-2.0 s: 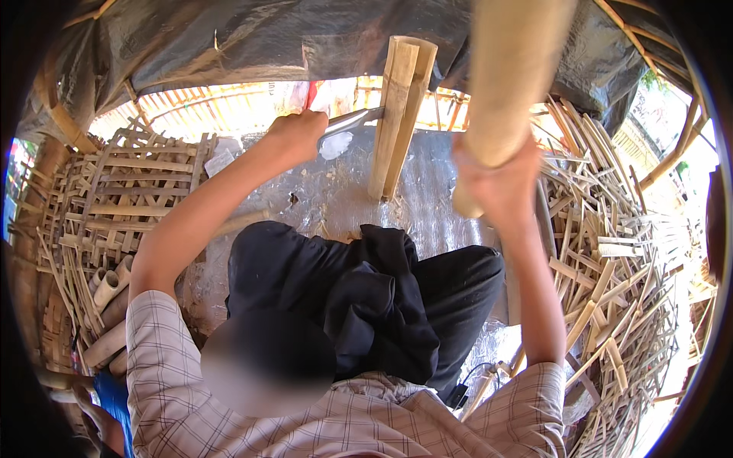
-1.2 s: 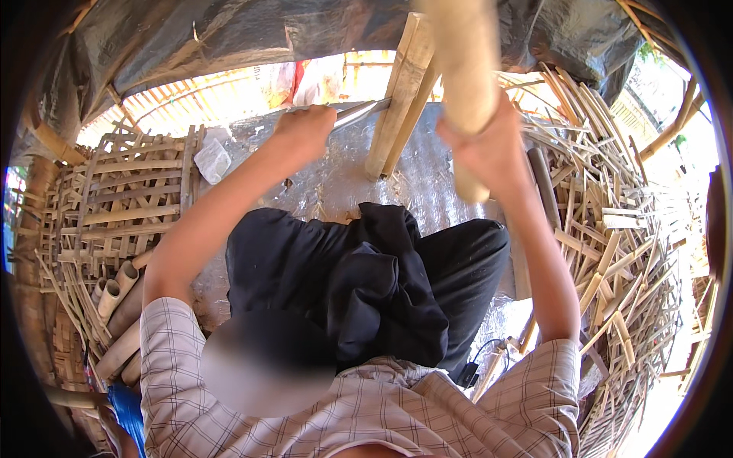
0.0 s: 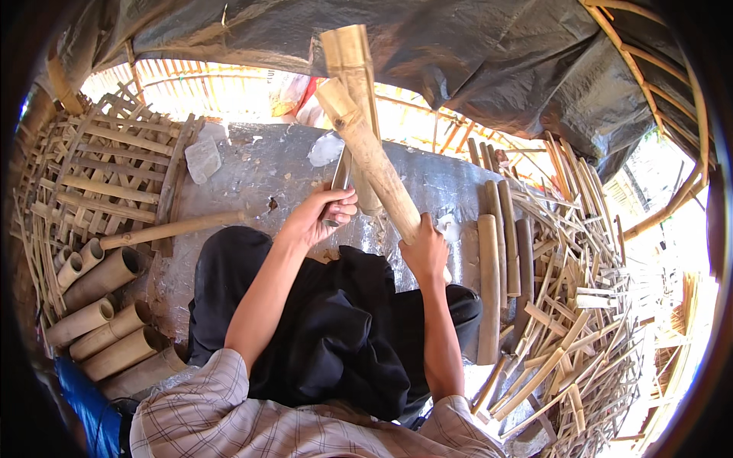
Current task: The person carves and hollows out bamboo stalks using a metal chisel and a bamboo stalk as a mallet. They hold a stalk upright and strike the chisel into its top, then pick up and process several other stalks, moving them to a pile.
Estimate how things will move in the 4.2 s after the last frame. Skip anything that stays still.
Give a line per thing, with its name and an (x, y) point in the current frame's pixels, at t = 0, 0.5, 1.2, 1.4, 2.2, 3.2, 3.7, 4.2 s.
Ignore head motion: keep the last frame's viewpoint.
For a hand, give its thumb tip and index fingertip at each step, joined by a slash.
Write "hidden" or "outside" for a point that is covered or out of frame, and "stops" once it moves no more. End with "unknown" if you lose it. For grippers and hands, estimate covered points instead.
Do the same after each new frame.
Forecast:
metal chisel: (341, 177) (327, 188) (309, 183) (305, 183) (287, 204) (345, 202) (328, 194) (328, 200)
slim bamboo mallet: (384, 177) (381, 183) (402, 171) (398, 170) (404, 182) (398, 188) (375, 168) (367, 176)
thick split bamboo stalk: (357, 114) (337, 118) (330, 120) (327, 124) (313, 136) (375, 127) (348, 115) (350, 116)
left hand: (353, 194)/(350, 191) (339, 211)/(335, 206) (323, 208)/(314, 204) (318, 209)/(308, 205) (296, 234)/(288, 227) (357, 222)/(354, 220) (340, 216)/(338, 211) (342, 221)/(335, 216)
right hand: (406, 241)/(420, 225) (426, 235)/(436, 221) (429, 234)/(443, 225) (429, 234)/(442, 224) (451, 243)/(462, 232) (445, 243)/(453, 230) (424, 219)/(429, 200) (416, 217)/(420, 194)

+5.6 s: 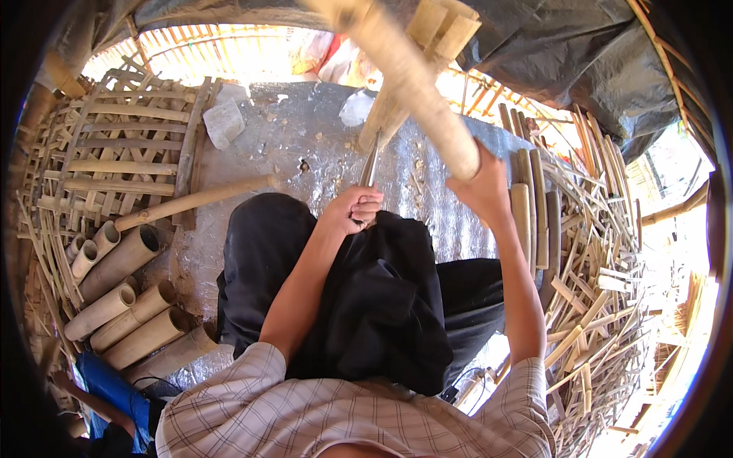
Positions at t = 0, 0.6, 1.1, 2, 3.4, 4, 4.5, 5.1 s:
metal chisel: (370, 174) (363, 174) (368, 180) (363, 180) (358, 180) (342, 173) (350, 177) (357, 176)
slim bamboo mallet: (421, 97) (423, 104) (394, 138) (382, 141) (388, 177) (378, 177) (391, 174) (391, 174)
thick split bamboo stalk: (410, 80) (402, 81) (438, 88) (397, 75) (454, 207) (454, 207) (448, 211) (442, 140)
left hand: (379, 191)/(369, 191) (371, 193)/(361, 192) (375, 197)/(360, 199) (370, 195)/(357, 195) (362, 192)/(349, 195) (350, 191)/(344, 196) (358, 203)/(346, 197) (430, 202)/(436, 176)
right hand: (454, 175)/(463, 143) (453, 175)/(466, 153) (439, 196)/(442, 174) (413, 200)/(417, 180) (395, 219)/(408, 206) (385, 216)/(390, 197) (434, 199)/(438, 174) (438, 175)/(468, 117)

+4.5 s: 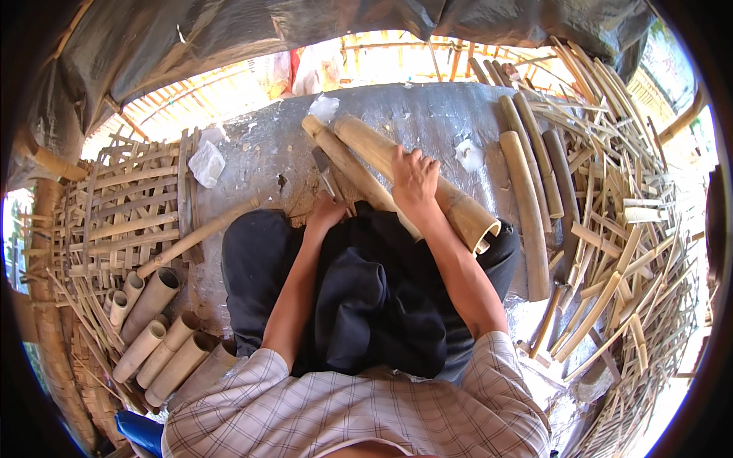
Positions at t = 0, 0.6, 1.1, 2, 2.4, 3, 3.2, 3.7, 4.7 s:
thick split bamboo stalk: (421, 183) (338, 116) (365, 144) (385, 174) (396, 175) (422, 174) (411, 184) (399, 189) (399, 197)
thin bamboo strip: hidden hidden hidden (345, 163) (278, 127) (168, 64) (266, 60) (650, 232) (604, 282)
left hand: (343, 201)/(333, 199) (377, 179)/(385, 151) (365, 198)/(367, 168) (351, 202)/(345, 191) (273, 154)/(266, 160) (162, 87)/(159, 82) (269, 68)/(256, 85) (657, 211)/(625, 182) (316, 174)/(312, 175)
right hand: (408, 175)/(404, 149) (364, 150)/(367, 83) (379, 152)/(398, 120) (363, 188)/(391, 159) (376, 192)/(383, 154) (406, 183)/(403, 146) (396, 172)/(396, 150) (369, 164)/(367, 153) (412, 170)/(394, 171)

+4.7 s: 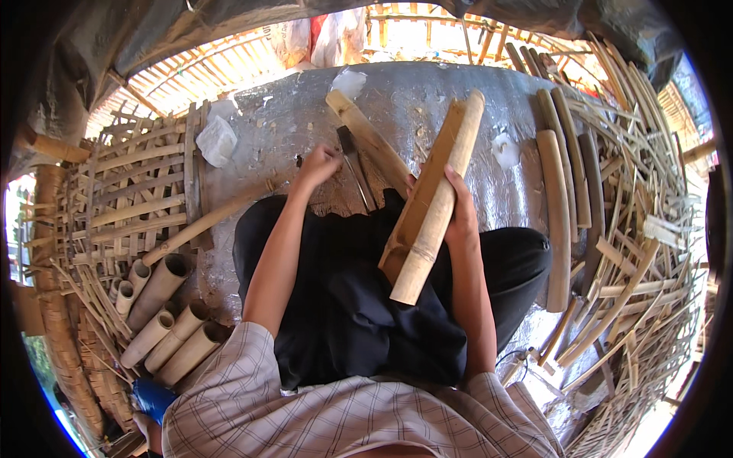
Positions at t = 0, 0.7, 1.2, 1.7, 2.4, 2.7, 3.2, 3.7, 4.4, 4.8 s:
metal chisel: (356, 168) (356, 168) (337, 169) (316, 137) (277, 137) (279, 132) (287, 174) (269, 197) (255, 199) (262, 187)
thick split bamboo stalk: (435, 197) (432, 193) (429, 195) (450, 179) (389, 91) (394, 92) (371, 115) (343, 83) (417, 116) (385, 134)
left hand: (340, 155)/(335, 155) (371, 187)/(371, 183) (341, 173)/(337, 166) (338, 139)/(333, 127) (312, 131)/(310, 128) (309, 133)/(301, 123) (295, 177)/(288, 162) (267, 199)/(272, 201) (263, 187)/(262, 179) (251, 163)/(264, 155)
right hand: (451, 167)/(430, 164) (441, 165)/(423, 168) (438, 168)/(426, 171) (476, 163)/(450, 134) (358, 165)/(364, 106) (356, 173)/(357, 125) (335, 182)/(359, 116) (330, 152)/(363, 103) (392, 136)/(414, 106) (381, 164)/(387, 130)

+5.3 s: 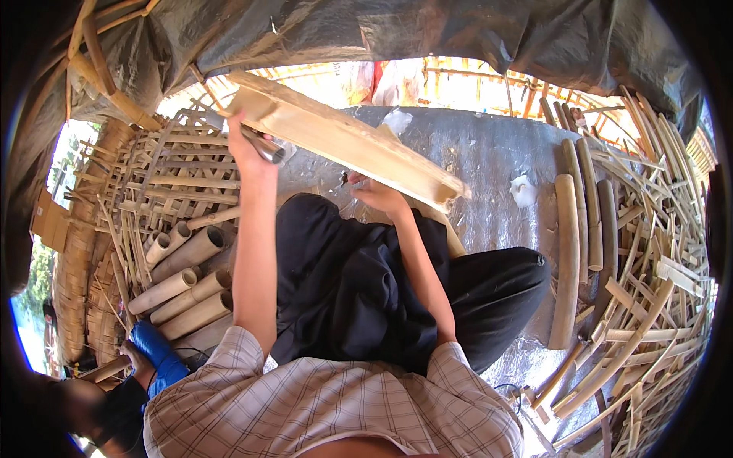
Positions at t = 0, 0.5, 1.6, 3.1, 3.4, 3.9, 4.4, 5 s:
metal chisel: (240, 129) (228, 105) (295, 64) (377, 37) (381, 43) (313, 88) (309, 161) (345, 180)
slim bamboo mallet: (433, 213) (433, 213) (385, 145) (450, 153) (458, 156) (458, 169) (442, 165) (402, 178)
thick split bamboo stalk: (349, 141) (321, 114) (362, 111) (399, 112) (403, 108) (397, 103) (375, 101) (367, 130)
left hand: (240, 110)/(249, 107) (244, 75)/(230, 81) (323, 64)/(307, 58) (402, 41)/(404, 35) (403, 45)/(402, 34) (334, 72)/(328, 79) (320, 152)/(322, 153) (349, 191)/(343, 185)
right hand: (351, 192)/(348, 176) (352, 228)/(348, 219) (410, 171)/(415, 167) (433, 185)/(432, 182) (436, 181)/(431, 181) (432, 183)/(430, 180) (424, 183)/(429, 182) (411, 223)/(425, 197)

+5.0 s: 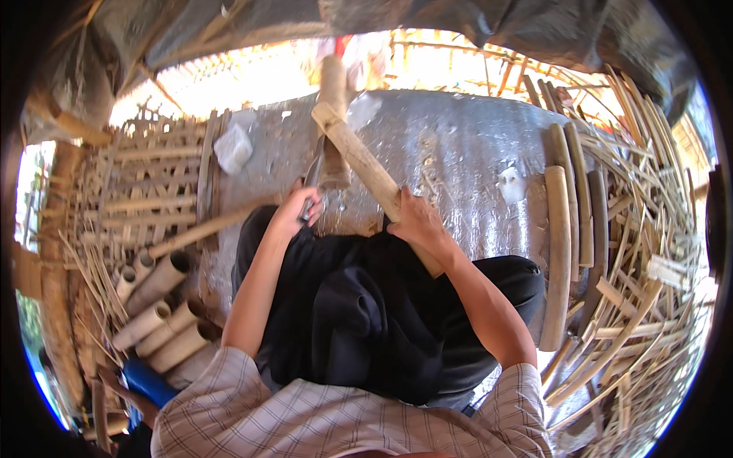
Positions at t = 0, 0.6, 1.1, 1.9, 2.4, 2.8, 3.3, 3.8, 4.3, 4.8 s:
metal chisel: (312, 183) (315, 177) (317, 138) (359, 154) (360, 146) (358, 139) (333, 131) (329, 138) (295, 124) (280, 104)
slim bamboo mallet: (379, 183) (379, 182) (390, 170) (442, 167) (436, 164) stops
thick split bamboo stalk: (333, 124) (333, 124) (349, 123) (384, 133) (388, 126) (389, 143) (369, 104) (364, 93) (383, 102) (367, 98)
left hand: (317, 195)/(310, 188) (324, 172)/(319, 178) (335, 143)/(326, 145) (363, 170)/(353, 161) (370, 152)/(372, 160) (377, 150)/(362, 153) (363, 154)/(359, 140) (357, 144)/(350, 136) (332, 156)/(328, 121) (335, 132)/(312, 138)
right hand: (390, 227)/(404, 196) (403, 231)/(413, 200) (411, 219)/(426, 202) (442, 211)/(460, 193) (409, 148)/(420, 136) (405, 160)/(407, 152) (383, 178)/(395, 155) (347, 195)/(371, 152) (357, 171)/(390, 136) (349, 175)/(384, 135)

